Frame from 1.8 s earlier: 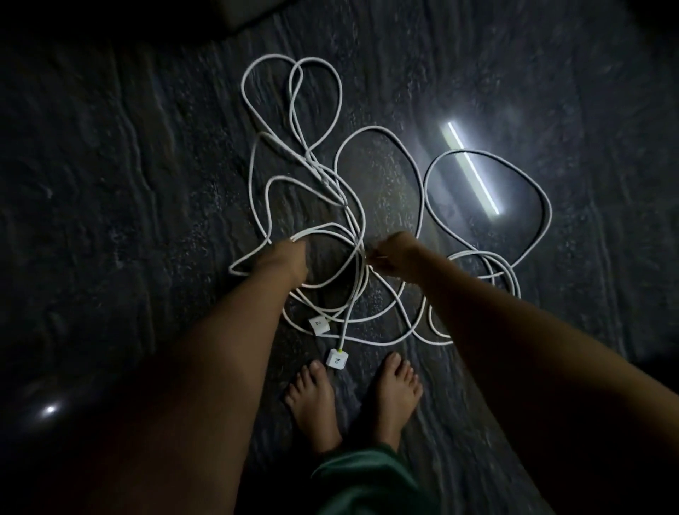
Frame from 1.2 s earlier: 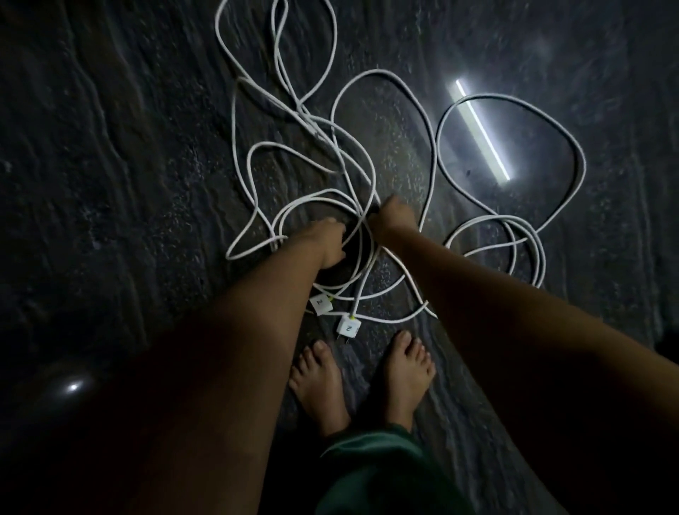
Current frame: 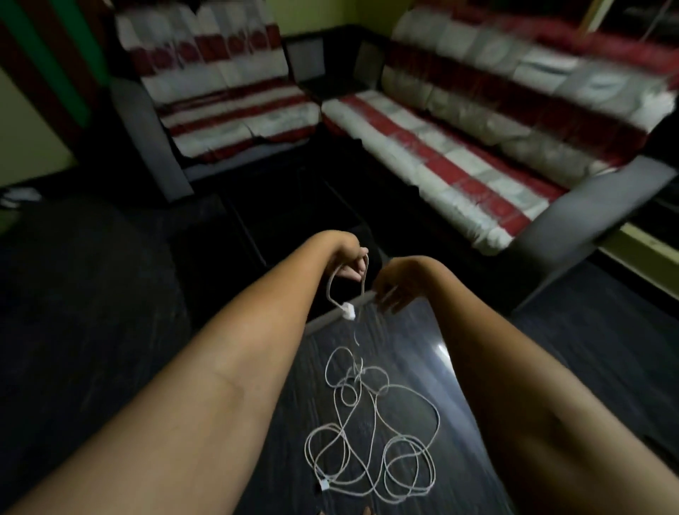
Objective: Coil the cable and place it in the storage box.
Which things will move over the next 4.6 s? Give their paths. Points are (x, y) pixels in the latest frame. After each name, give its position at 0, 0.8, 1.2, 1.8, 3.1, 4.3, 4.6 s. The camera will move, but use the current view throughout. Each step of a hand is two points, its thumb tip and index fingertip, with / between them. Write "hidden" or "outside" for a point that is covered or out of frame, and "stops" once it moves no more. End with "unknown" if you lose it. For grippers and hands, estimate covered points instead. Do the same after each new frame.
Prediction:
white cable with plugs: (363, 409) outside (335, 84) (341, 63) (367, 118) (321, 105) (360, 100)
left hand: (364, 248)/(363, 272) (188, 82)/(201, 105) (240, 39)/(255, 61) (272, 125)/(250, 150) (349, 24)/(376, 20) outside (363, 19)/(375, 41)
right hand: (378, 294)/(371, 298) (466, 35)/(456, 56) (342, 140)/(350, 140) (372, 41)/(366, 70) (311, 80)/(314, 73) (350, 153)/(350, 164) (346, 60)/(342, 58)

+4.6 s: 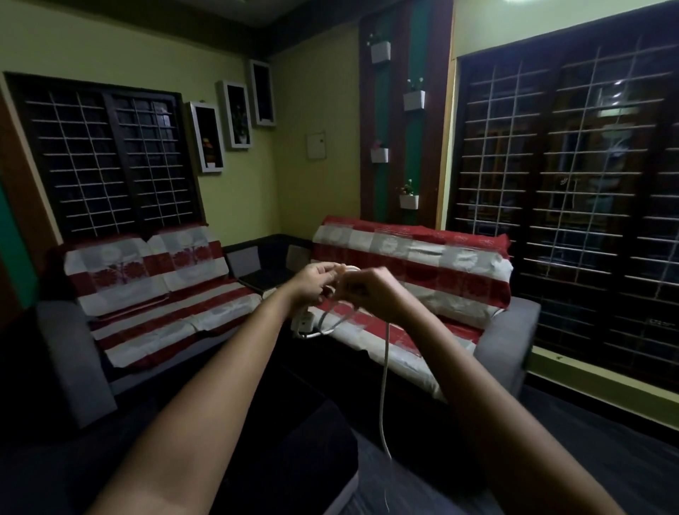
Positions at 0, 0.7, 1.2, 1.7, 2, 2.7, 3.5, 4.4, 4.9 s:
white cable with plugs: (350, 313) (359, 307) (355, 311) (349, 312) (344, 280) (366, 275) (354, 307) (374, 305) (346, 280)
left hand: (344, 269)/(353, 278) (344, 258)/(356, 267) (346, 255)/(350, 256) (357, 258)/(366, 268) (321, 230)/(338, 241) (351, 212)/(378, 232) (359, 247)/(368, 257) (363, 241)/(384, 253) (340, 221)/(352, 236)
right hand: (341, 294)/(337, 293) (359, 298)/(362, 297) (337, 299)/(338, 292) (348, 287)/(352, 275) (378, 297)/(373, 304) (399, 259)/(389, 281) (340, 276)/(338, 266) (366, 265)/(388, 256) (401, 303)/(392, 302)

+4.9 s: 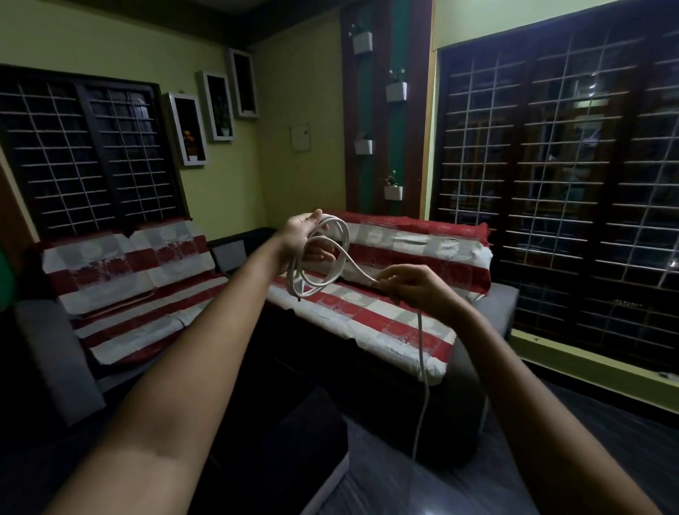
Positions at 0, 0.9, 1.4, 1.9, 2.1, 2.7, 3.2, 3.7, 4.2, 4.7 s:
white cable with plugs: (329, 265) (359, 302) (365, 293) (383, 304) (377, 330) (366, 315) (370, 295) (370, 333) (374, 303) (369, 375)
left hand: (322, 211)/(334, 225) (356, 234)/(371, 263) (352, 226)/(372, 247) (331, 248)/(354, 282) (368, 235)/(370, 277) (372, 247)/(350, 266) (346, 238)/(333, 264) (327, 276)/(345, 310) (348, 301)/(360, 311) (374, 321)/(383, 329)
right hand: (380, 286)/(372, 285) (365, 242)/(372, 238) (384, 273)/(387, 286) (387, 248)/(385, 268) (355, 268)/(362, 290) (377, 308)/(379, 317) (388, 289)/(389, 283) (362, 296)/(365, 302) (388, 280)/(384, 277) (372, 330)/(369, 316)

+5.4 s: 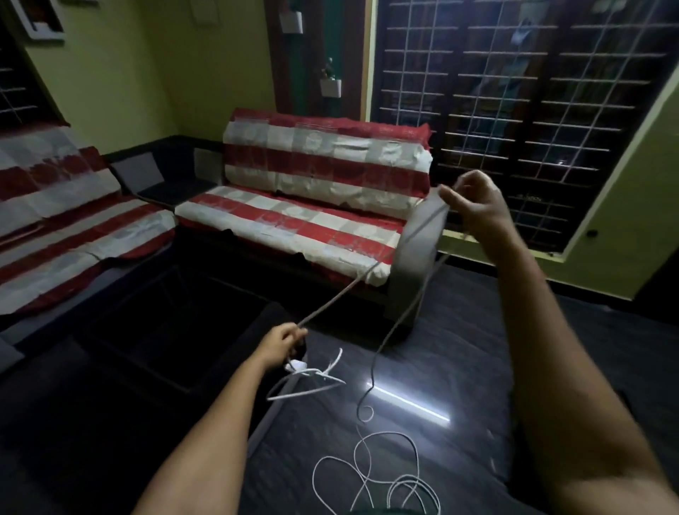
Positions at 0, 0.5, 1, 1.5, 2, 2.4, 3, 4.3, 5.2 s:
white cable with plugs: (339, 366) (355, 355) (393, 359) (452, 301) (478, 274) (484, 263) (462, 257) (445, 228) (441, 250)
left hand: (304, 335)/(300, 346) (364, 317)/(356, 309) (381, 310)/(392, 305) (446, 270)/(455, 261) (479, 277)/(464, 223) (469, 260)/(479, 204) (412, 233)/(435, 183) (401, 212)/(417, 215) (442, 192)/(426, 194)
right hand: (438, 190)/(453, 190) (388, 292)/(386, 296) (440, 285)/(436, 294) (484, 297)/(478, 302) (489, 244)/(483, 250) (501, 251)/(475, 244) (464, 258)/(464, 244) (452, 211)/(448, 220) (434, 227)/(438, 229)

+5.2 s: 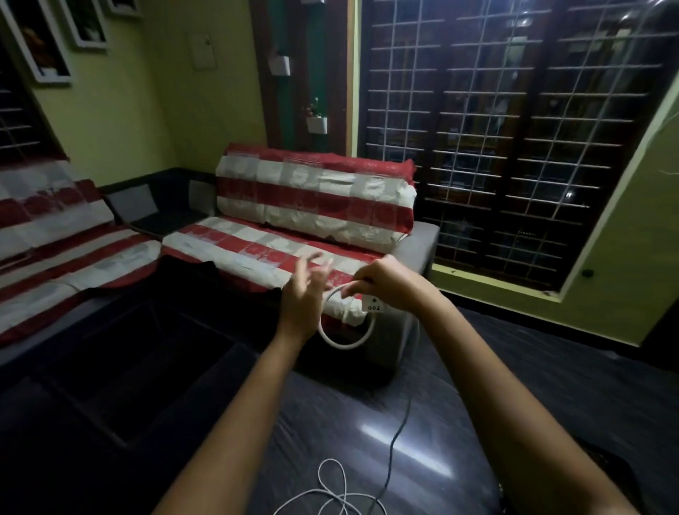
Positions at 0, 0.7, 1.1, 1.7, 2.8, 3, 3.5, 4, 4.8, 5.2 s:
white cable with plugs: (350, 316) (356, 343) (354, 301) (361, 300) (357, 275) (357, 289) (362, 298) (339, 269) (335, 277) (344, 276)
left hand: (330, 257)/(329, 254) (370, 305)/(369, 310) (343, 269)/(345, 262) (353, 270)/(344, 256) (327, 271)/(349, 287) (311, 249)/(342, 261) (344, 233)/(343, 262) (304, 216)/(310, 242) (302, 242)/(319, 259) (313, 261)/(336, 279)
right hand: (340, 291)/(352, 291) (334, 267)/(341, 264) (361, 270)/(355, 276) (358, 276)/(351, 275) (376, 224)/(355, 247) (346, 232)/(351, 264) (351, 236)/(353, 261) (361, 339)/(342, 293) (357, 254)/(343, 268) (344, 255)/(355, 253)

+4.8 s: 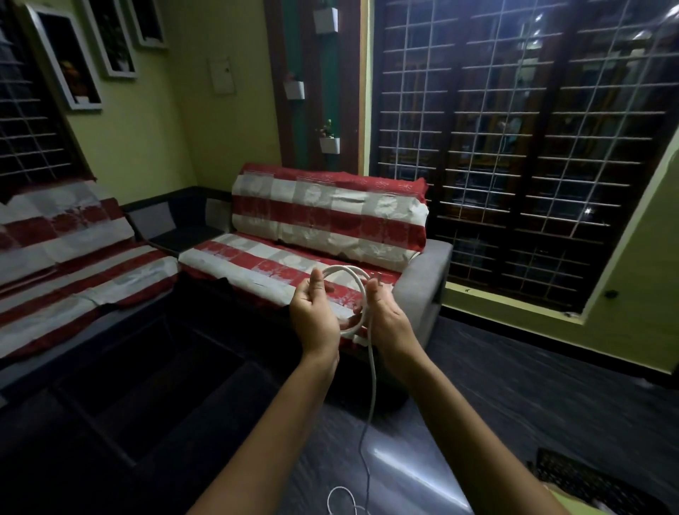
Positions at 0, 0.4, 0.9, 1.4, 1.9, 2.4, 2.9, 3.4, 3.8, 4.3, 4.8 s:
white cable with plugs: (347, 303) (356, 302) (364, 359) (362, 355) (343, 322) (336, 295) (359, 277) (363, 273) (363, 271) (358, 276) (316, 252)
left hand: (314, 267)/(331, 285) (325, 287)/(348, 305) (391, 297)/(372, 281) (377, 269)/(369, 316) (374, 281)/(337, 301) (299, 242)/(316, 269) (342, 265)/(349, 272) (325, 243)/(335, 244) (336, 257)/(354, 254) (329, 239)/(351, 264) (258, 225)/(289, 248)
right hand: (369, 280)/(356, 293) (356, 280)/(367, 278) unknown

